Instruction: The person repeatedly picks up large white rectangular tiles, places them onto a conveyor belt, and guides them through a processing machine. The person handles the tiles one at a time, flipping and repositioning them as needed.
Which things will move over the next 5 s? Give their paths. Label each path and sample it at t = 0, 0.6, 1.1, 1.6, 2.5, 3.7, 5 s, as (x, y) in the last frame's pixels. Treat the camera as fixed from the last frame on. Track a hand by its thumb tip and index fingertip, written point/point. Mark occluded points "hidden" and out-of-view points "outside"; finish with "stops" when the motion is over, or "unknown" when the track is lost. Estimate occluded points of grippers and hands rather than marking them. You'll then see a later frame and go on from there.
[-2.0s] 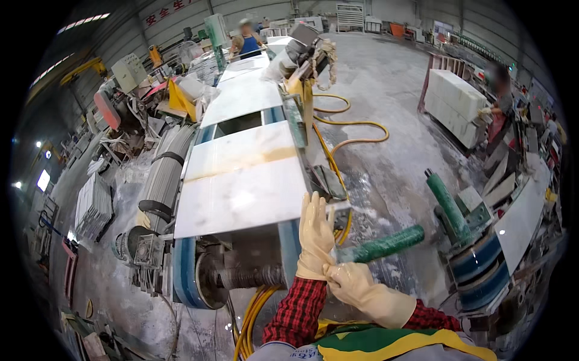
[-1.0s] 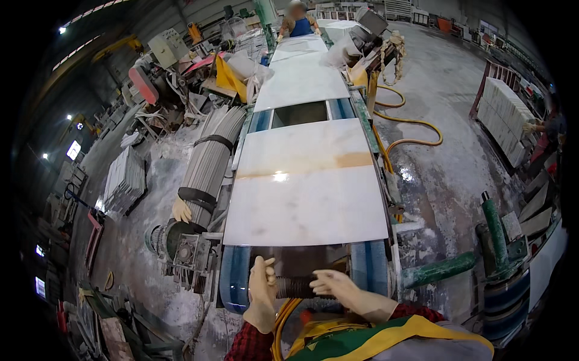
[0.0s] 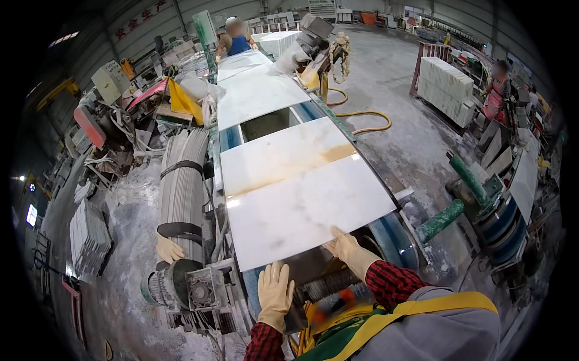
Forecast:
white marble tile: (308, 209) (314, 216) (324, 235) (327, 255) (373, 251) (501, 242) (513, 221)
left hand: (293, 282)/(286, 265) (287, 284)/(278, 269) (289, 285)/(282, 271) (290, 286)/(283, 271) (280, 245)/(268, 242) (475, 229)/(471, 237) (486, 217)/(482, 225)
right hand: (332, 228)/(329, 227) (332, 234)/(329, 234) (344, 252)/(340, 253) (358, 280)/(350, 281) (345, 288)/(338, 289) (503, 258)/(499, 262) (502, 264)/(496, 269)

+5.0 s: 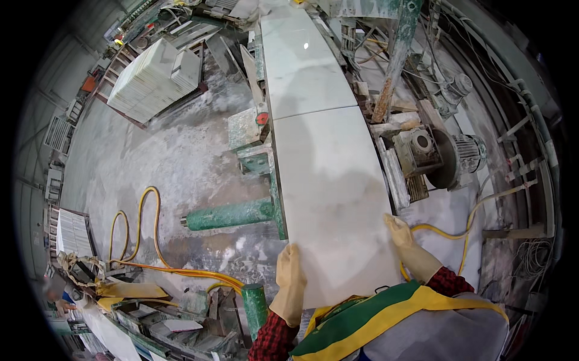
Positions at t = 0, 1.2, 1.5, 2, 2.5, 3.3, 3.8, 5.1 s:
white marble tile: (335, 199) (332, 205) (332, 197) (335, 181) (341, 165) stops
left hand: (292, 245)/(300, 248) (311, 256)/(317, 244) (313, 260)/(311, 247) outside outside outside outside outside
right hand: (385, 217)/(384, 218) (393, 234)/(381, 232) (374, 234)/(357, 236) (360, 231)/(348, 227) (322, 277)/(319, 268) outside outside outside

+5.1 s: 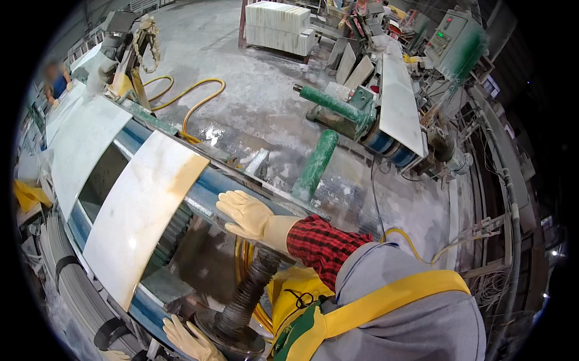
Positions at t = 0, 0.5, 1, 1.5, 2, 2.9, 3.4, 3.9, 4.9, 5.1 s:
left hand: (186, 324)/(171, 315) (187, 322)/(173, 314) (195, 321)/(179, 315) (191, 322)/(171, 318) (157, 302)/(139, 291) (158, 305)/(143, 295) (159, 304)/(147, 297) (161, 305)/(145, 296) (181, 308)/(165, 300) (182, 310)/(166, 303)
right hand: (231, 226)/(222, 204) (233, 225)/(225, 203) (240, 223)/(230, 203) (238, 215)/(230, 198) (129, 173)/(123, 157) (111, 179)/(103, 166) (111, 187)/(103, 174) (178, 207)/(161, 192) (228, 215)/(217, 197) (229, 217)/(217, 198)

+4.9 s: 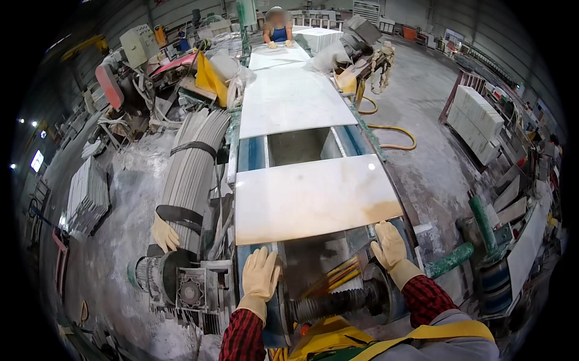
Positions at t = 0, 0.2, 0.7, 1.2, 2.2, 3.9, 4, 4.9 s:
left hand: (277, 269)/(274, 253) (276, 270)/(273, 255) (275, 271)/(271, 256) (275, 273)/(271, 258) (277, 276)/(273, 261) (278, 281)/(275, 266) (277, 281)/(274, 267) (274, 285)/(271, 271)
right hand: (373, 244)/(378, 227) (373, 246)/(377, 227) (373, 247)/(378, 229) (373, 249)/(379, 230) (376, 251)/(380, 235) (379, 256)/(381, 241) stops

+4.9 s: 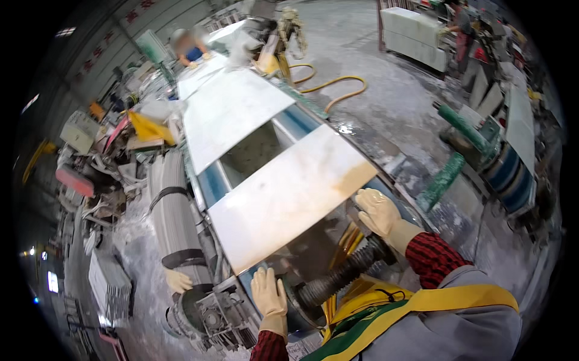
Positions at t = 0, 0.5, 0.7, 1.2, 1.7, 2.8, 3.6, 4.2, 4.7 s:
white marble tile: (238, 124) (238, 124) (238, 124) (238, 124) (238, 124) (239, 129) (238, 136) (246, 146) (262, 170)
left hand: (280, 281)/(270, 270) (281, 283)/(271, 272) (280, 284)/(271, 273) (283, 285)/(273, 274) (284, 286)/(274, 275) (260, 275)/(249, 264) (264, 270)/(254, 262) stops
right hand: (362, 215)/(359, 199) (364, 216)/(361, 201) (364, 216)/(361, 202) (366, 217)/(362, 203) (368, 218)/(364, 203) (259, 144)/(259, 149) (259, 139)/(259, 142) (266, 148)/(266, 151) (284, 172)/(287, 177)

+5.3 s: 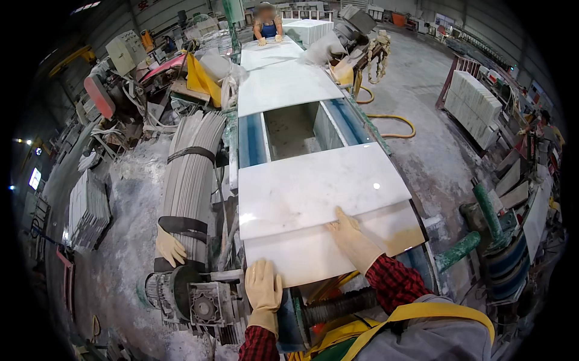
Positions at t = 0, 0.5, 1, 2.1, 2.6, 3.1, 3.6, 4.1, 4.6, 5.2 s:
white marble tile: (321, 187) (321, 190) (331, 185) (345, 188) (475, 268) (513, 298) (514, 289) (527, 265) (526, 260) (525, 257)
left hand: (277, 277)/(269, 262) (274, 277)/(268, 263) (286, 188)/(285, 173) (273, 149)/(245, 153) (428, 241)/(407, 238) (483, 274)/(474, 280) (489, 268)/(480, 272) (496, 254)/(489, 255) (497, 252)/(492, 252) (499, 249)/(493, 249)
right hand: (327, 222)/(334, 210) (321, 223)/(329, 209) (319, 237)/(325, 234) (347, 248)/(342, 249) (486, 276)/(479, 269) (507, 305)/(503, 303) (508, 296)/(501, 296) (518, 287)/(519, 280) (506, 299)/(503, 295) (508, 294)/(498, 301)

